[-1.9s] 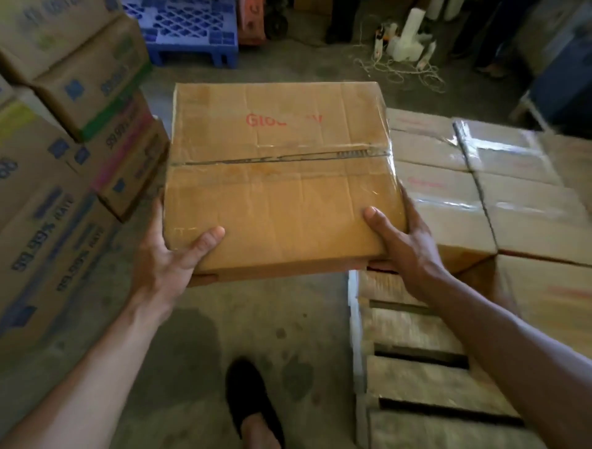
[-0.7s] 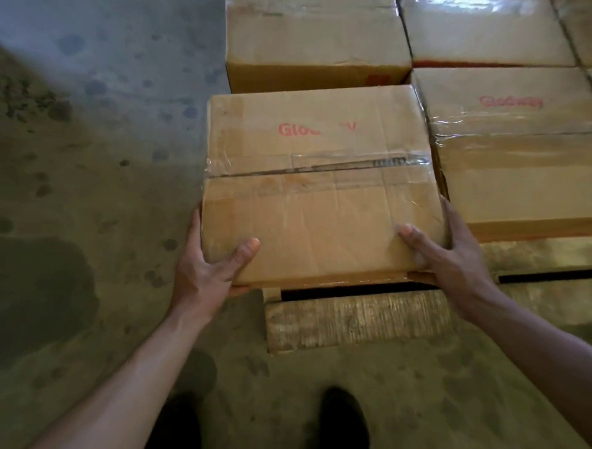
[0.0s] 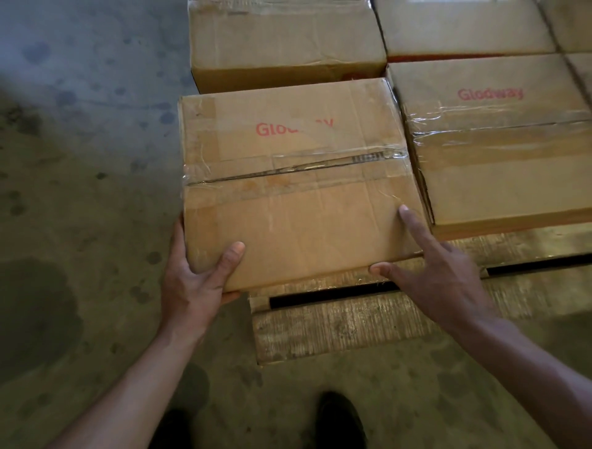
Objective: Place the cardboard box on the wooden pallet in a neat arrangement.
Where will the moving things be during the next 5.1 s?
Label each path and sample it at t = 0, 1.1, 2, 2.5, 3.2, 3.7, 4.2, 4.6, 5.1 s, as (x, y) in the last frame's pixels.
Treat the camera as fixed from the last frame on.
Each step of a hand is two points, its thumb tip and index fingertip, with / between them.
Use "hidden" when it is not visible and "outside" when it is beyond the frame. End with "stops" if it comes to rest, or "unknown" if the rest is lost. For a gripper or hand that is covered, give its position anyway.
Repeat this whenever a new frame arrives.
cardboard box with torn red Glodway logo: (301, 182) (306, 162) hidden hidden hidden hidden hidden hidden hidden
left hand: (246, 243)/(197, 207) (244, 207)/(186, 174) unknown
right hand: (375, 271)/(405, 203) (370, 235)/(404, 184) unknown

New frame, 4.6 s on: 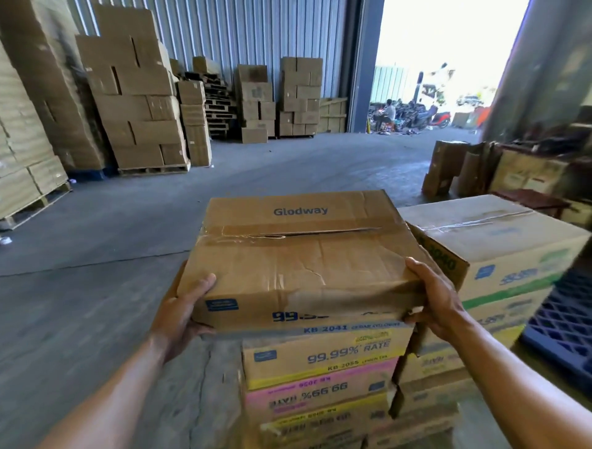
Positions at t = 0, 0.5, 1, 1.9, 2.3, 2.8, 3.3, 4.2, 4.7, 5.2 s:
Glodway cardboard box with blue stripe: (305, 259) (361, 297) hidden hidden hidden hidden hidden hidden hidden hidden
left hand: (218, 275)/(213, 273) (179, 293)/(221, 260) outside unknown
right hand: (406, 259)/(412, 254) outside unknown

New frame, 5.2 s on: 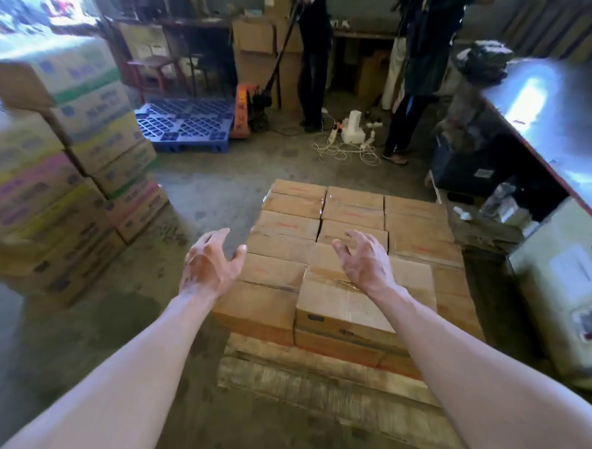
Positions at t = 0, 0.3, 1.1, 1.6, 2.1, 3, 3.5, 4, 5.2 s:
Glodway cardboard box with yellow stripe: (25, 146) (25, 146) (25, 146) (25, 146) (25, 146) outside outside outside (172, 205)
left hand: (242, 247)/(226, 233) (11, 245)/outside outside outside outside outside outside outside (118, 204)/(121, 191)
right hand: (336, 241)/(347, 233) (121, 210)/(154, 193) outside outside (2, 102)/(11, 101) (4, 109)/(25, 114) outside outside/(41, 106) (191, 219)/(231, 229)

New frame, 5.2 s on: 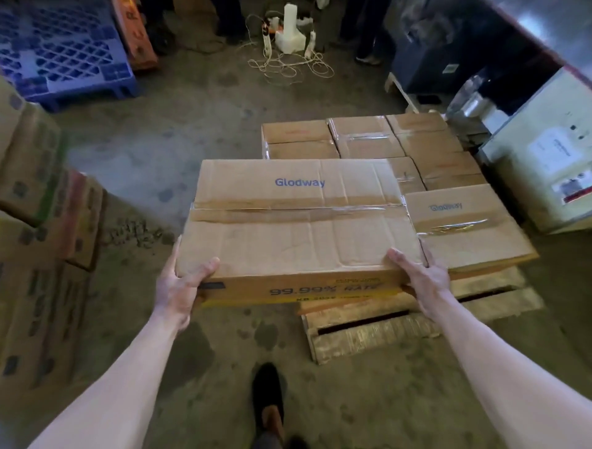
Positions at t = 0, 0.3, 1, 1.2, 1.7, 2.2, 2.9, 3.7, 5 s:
Glodway cardboard box with yellow stripe: (298, 227) (310, 233) (321, 250) (324, 248) (337, 246) (341, 245) (349, 249) stops
left hand: (220, 258)/(189, 232) (251, 262)/(223, 245) (286, 290)/(257, 280) (294, 287)/(260, 281) (300, 293)/(273, 281) (300, 282)/(273, 268) outside outside outside
right hand: (388, 246)/(410, 234) (382, 242)/(397, 236) (383, 263)/(402, 256) (385, 265)/(407, 258) (394, 263)/(419, 255) (403, 266)/(423, 256) (186, 296)/(213, 232) outside outside

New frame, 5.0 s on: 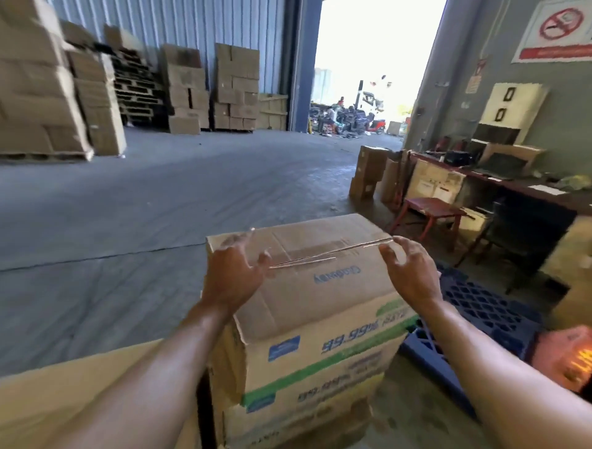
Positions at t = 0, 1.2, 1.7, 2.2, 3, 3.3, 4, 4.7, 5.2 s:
Glodway cardboard box with green stripe: (313, 292) (335, 287) (369, 271) (497, 347) hidden hidden hidden hidden hidden
left hand: (267, 252)/(251, 236) (321, 324)/(268, 305) (311, 294)/(284, 271) (386, 329)/(355, 280) unknown
right hand: (382, 246)/(393, 240) (421, 269)/(420, 261) (479, 270)/(484, 259) outside unknown

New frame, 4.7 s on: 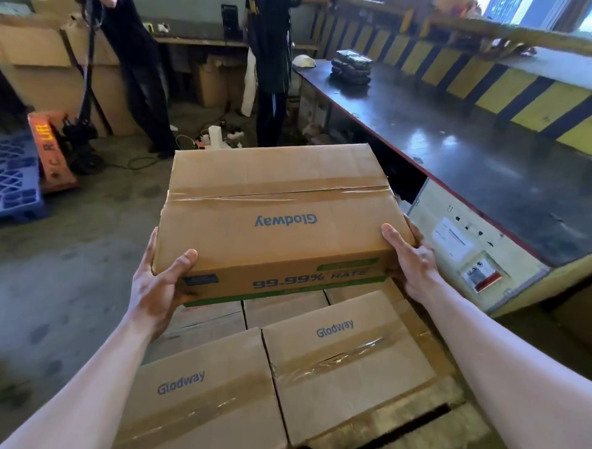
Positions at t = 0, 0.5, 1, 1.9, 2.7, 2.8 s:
Glodway cardboard box with green stripe: (282, 220) (312, 233) (306, 260) (309, 272) (315, 270) (315, 270)
left hand: (193, 255)/(164, 227) (264, 260)/(244, 260) (270, 284)/(245, 283) (273, 316)/(260, 306) (272, 308)/(257, 298) (272, 305)/(254, 296)
right hand: (385, 223)/(401, 216) (372, 230)/(381, 225) (356, 261)/(363, 254) (356, 283)/(366, 277) (353, 283)/(357, 275) (349, 280)/(352, 270)

